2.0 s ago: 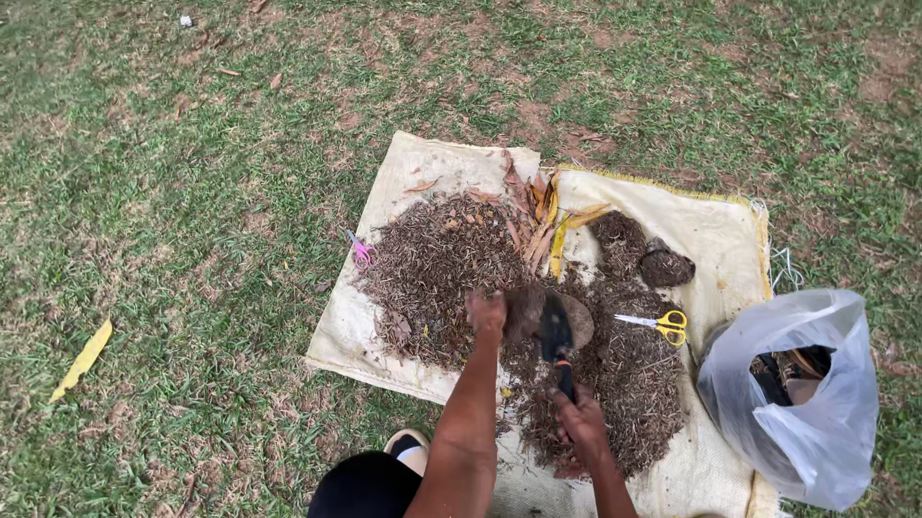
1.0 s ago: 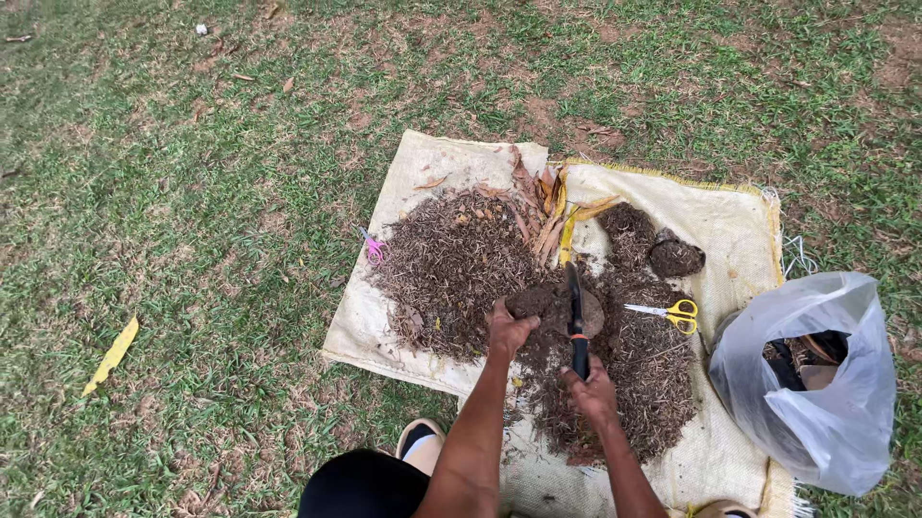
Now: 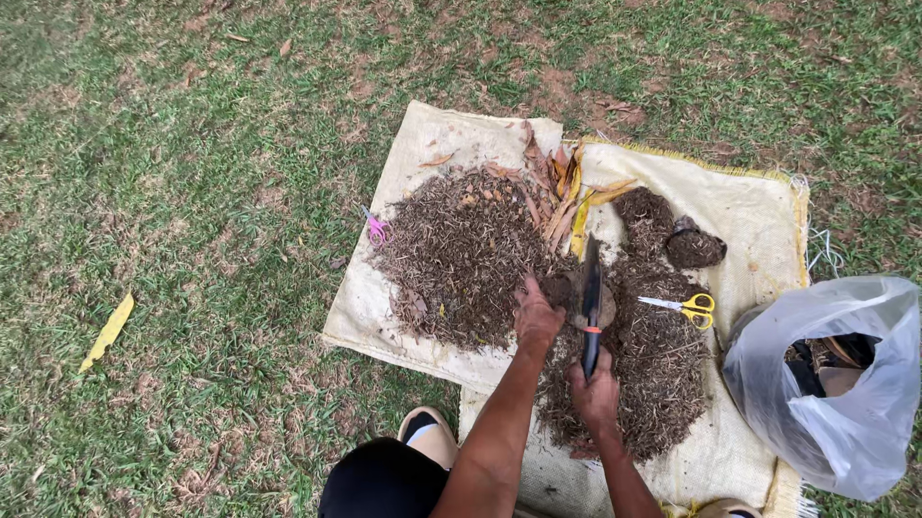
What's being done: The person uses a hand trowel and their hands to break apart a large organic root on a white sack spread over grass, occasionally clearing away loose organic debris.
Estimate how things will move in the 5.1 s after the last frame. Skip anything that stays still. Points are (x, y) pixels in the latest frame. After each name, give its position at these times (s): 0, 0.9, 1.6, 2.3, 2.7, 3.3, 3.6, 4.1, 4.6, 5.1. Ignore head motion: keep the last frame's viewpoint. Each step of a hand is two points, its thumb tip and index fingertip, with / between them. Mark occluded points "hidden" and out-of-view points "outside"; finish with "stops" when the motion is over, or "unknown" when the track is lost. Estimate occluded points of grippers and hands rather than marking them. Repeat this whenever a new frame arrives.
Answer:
black hand trowel with orange collar: (592, 312) (581, 320) (583, 325) (578, 315) (575, 320) (600, 309) (590, 315) (598, 307) (572, 321) (580, 307)
right hand: (573, 365)/(591, 353) (574, 359)/(591, 352) (562, 368)/(575, 362) (565, 354)/(575, 352) (568, 355)/(579, 358) (570, 358)/(587, 361) (565, 361)/(572, 365) (565, 352)/(579, 358) (552, 363)/(565, 360) (555, 352)/(569, 357)

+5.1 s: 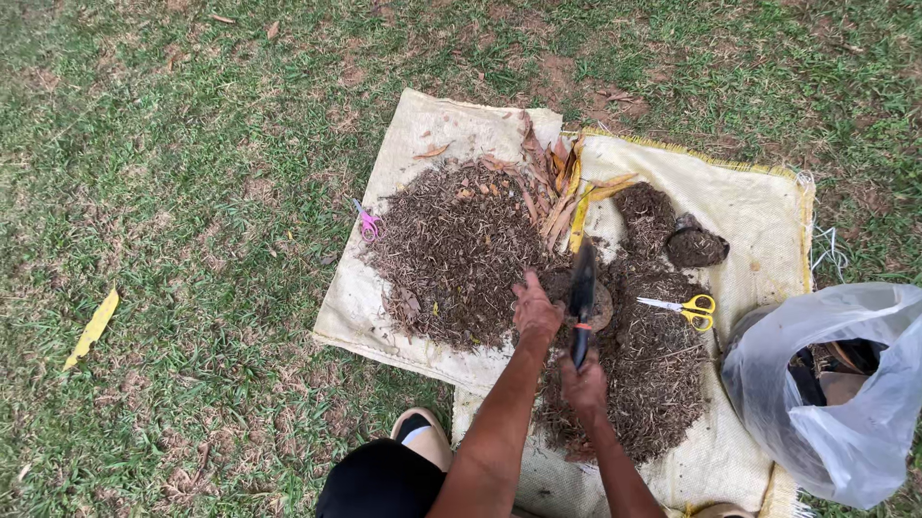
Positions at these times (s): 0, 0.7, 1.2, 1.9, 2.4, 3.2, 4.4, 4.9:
black hand trowel with orange collar: (582, 308) (570, 321) (578, 312) (569, 318) (588, 316) (599, 320) (611, 315) (615, 305)
large dark brown root clump: (556, 285) (553, 288) (554, 283) (551, 283) (556, 283) (556, 284) (573, 301) (574, 297)
left hand: (561, 305)/(530, 271) (559, 307)/(531, 273) (560, 309)/(531, 273) (559, 306)/(529, 271) (560, 306)/(532, 269) (559, 304)/(529, 269) (563, 338)/(546, 281) (553, 332)/(546, 285)
right hand: (556, 353)/(570, 359) (553, 365)/(569, 361) (554, 366)/(566, 367) (553, 367)/(565, 365) (563, 363)/(573, 368) (581, 366)/(587, 370) (592, 367)/(608, 372) (591, 358)/(601, 361)

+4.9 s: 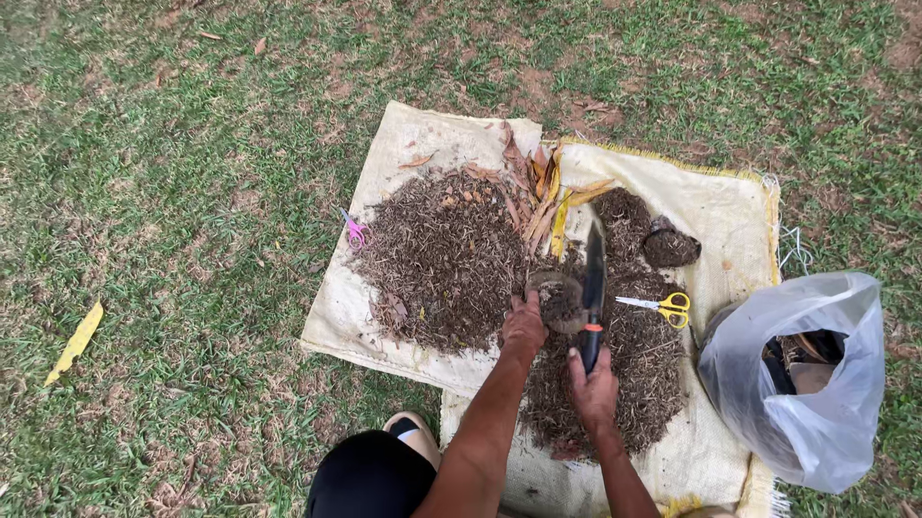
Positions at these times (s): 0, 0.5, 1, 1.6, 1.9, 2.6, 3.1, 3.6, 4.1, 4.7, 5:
black hand trowel with orange collar: (594, 307) (575, 314) (570, 316) (594, 299) (574, 313) (566, 312) (571, 302) (589, 304) (583, 321) (556, 339) (547, 341)
large dark brown root clump: (555, 301) (550, 307) (544, 304) (548, 309) (544, 307) (541, 304) (542, 304) (547, 306) (547, 312) (538, 314) (535, 309)
left hand: (535, 335)/(528, 290) (532, 334)/(530, 294) (525, 328)/(527, 288) (515, 329)/(526, 288) (517, 330)/(525, 290) (513, 324)/(522, 286) (520, 324)/(522, 284) (520, 330)/(522, 291) (526, 334)/(520, 300) stops
right hand: (572, 358)/(582, 362) (567, 353)/(585, 353) (558, 362)/(570, 362) (568, 346)/(587, 349) (556, 365)/(570, 369) (550, 354)/(557, 358) (555, 355)/(560, 360) (560, 349)/(573, 354) (557, 363)/(569, 365) (537, 381)/(547, 386) (532, 375)/(555, 365)

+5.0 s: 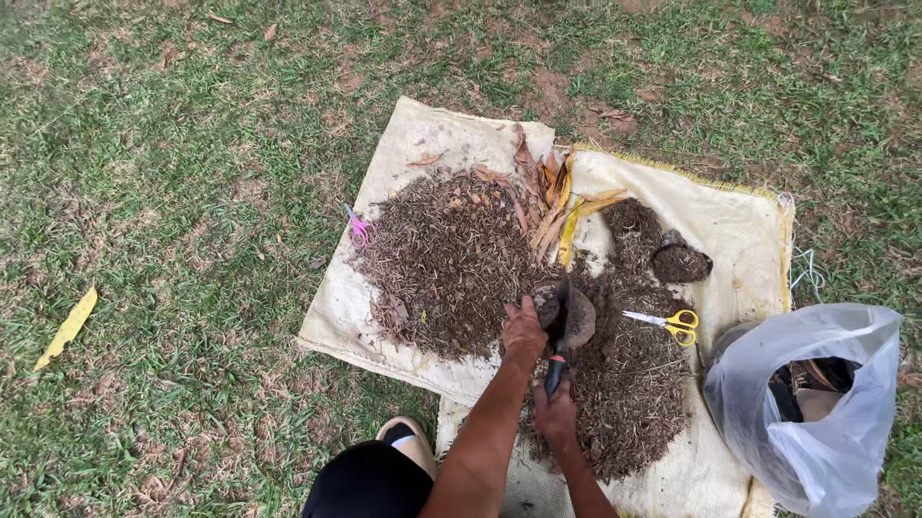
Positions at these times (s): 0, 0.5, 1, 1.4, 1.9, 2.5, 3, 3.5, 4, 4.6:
black hand trowel with orange collar: (559, 342) (567, 334) (575, 314) (591, 322) (602, 308) (583, 329) (592, 321) (598, 320) (574, 333) (617, 333)
large dark brown root clump: (547, 309) (546, 310) (548, 303) (518, 290) (523, 290) (550, 293) (551, 296) (563, 294) (551, 285) (465, 316)
left hand: (539, 334)/(528, 304) (543, 335)/(522, 294) (545, 332)/(522, 295) (531, 316)/(507, 291) (534, 306)/(504, 280) (562, 302)/(534, 279) (556, 302)/(527, 275) (556, 290)/(521, 275) (557, 293)/(530, 276) (499, 297)/(476, 262)
right hand: (541, 378)/(565, 367) (544, 380)/(551, 380) (551, 361)/(565, 368) (556, 361)/(574, 368) (566, 352)/(583, 347) (559, 376)/(568, 379) (572, 373)/(584, 368) (577, 367)/(601, 358) (568, 381)/(583, 373) (587, 376)/(600, 379)

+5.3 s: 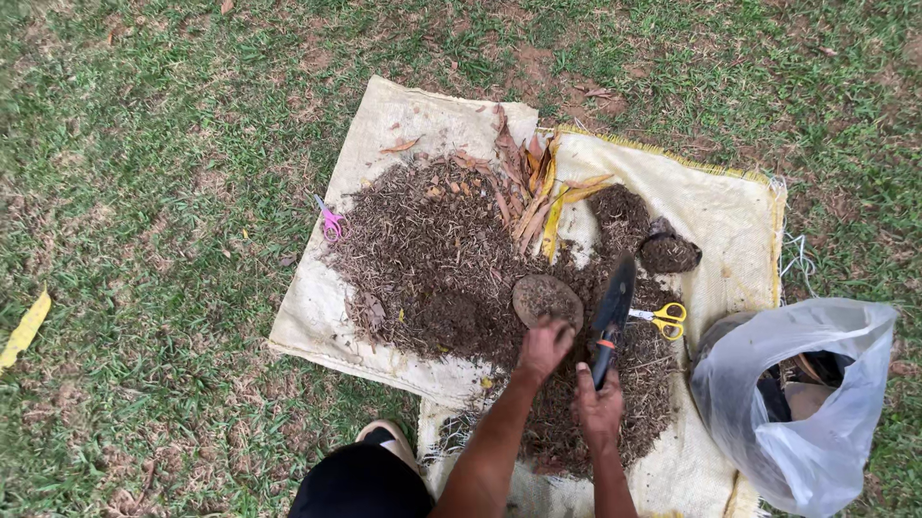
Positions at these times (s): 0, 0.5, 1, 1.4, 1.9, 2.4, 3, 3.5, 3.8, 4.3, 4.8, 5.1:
black hand trowel with orange collar: (611, 324) (572, 332) (573, 320) (567, 330) (570, 321) (569, 314) (554, 326) (573, 318) (561, 320) (620, 312) (631, 319) (602, 321)
left hand: (571, 333)/(568, 327) (544, 311)/(543, 304) (539, 313)/(537, 307) (538, 314)/(543, 305) (539, 317)/(543, 313) (541, 319)/(544, 312) (536, 313)/(542, 308) (538, 312)/(542, 308) (538, 317)/(541, 311) (544, 310)/(545, 304) (552, 357)/(567, 343) (551, 315)/(558, 303)
right hand: (581, 370)/(590, 373) (558, 383)/(569, 385) (554, 371)/(564, 374) (553, 377)/(565, 378) (554, 371)/(568, 374) (554, 365)/(570, 368) (548, 369)/(566, 364) (555, 369)/(566, 371) (549, 368)/(564, 372) (585, 359)/(594, 360) (600, 362)/(604, 368) (580, 368)/(591, 372)

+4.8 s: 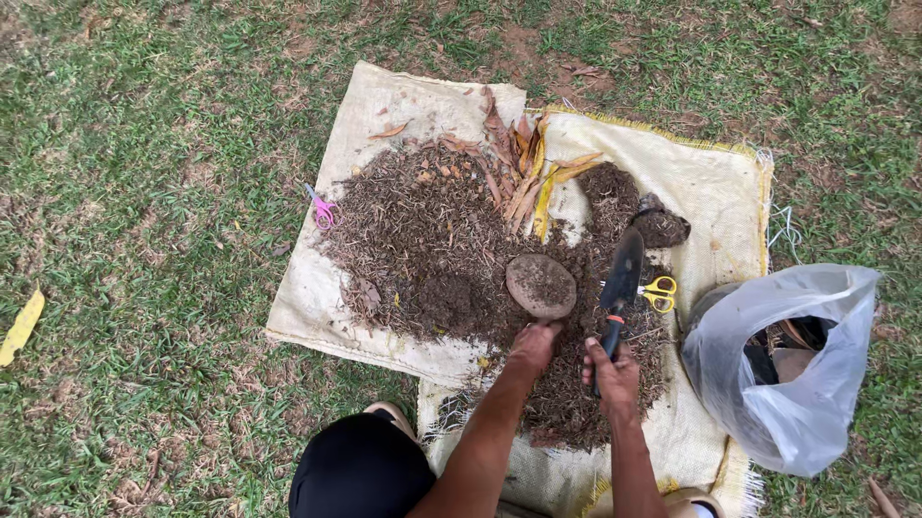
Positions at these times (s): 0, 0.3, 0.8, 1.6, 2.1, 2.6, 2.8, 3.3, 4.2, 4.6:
black hand trowel with orange collar: (619, 299) (592, 302) (579, 299) (558, 306) (561, 302) (562, 313) (576, 298) (558, 313) (577, 305) (615, 309)
left hand: (544, 339)/(558, 325) (541, 298)/(548, 286) (541, 297)/(541, 288) (533, 287)/(539, 279) (539, 295)/(541, 288) (537, 284)/(548, 286) (537, 299)/(543, 283) (541, 298)/(545, 281) (543, 295)/(548, 271) (583, 298)/(586, 281)
right hand: (590, 343)/(594, 348) (571, 349)/(581, 352) (556, 344)/(573, 345) (543, 348)/(553, 354) (548, 347)/(565, 353) (549, 355)/(565, 354) (556, 348)/(568, 352) (546, 356)/(567, 352) (554, 352)/(566, 358) (594, 348)/(597, 362)

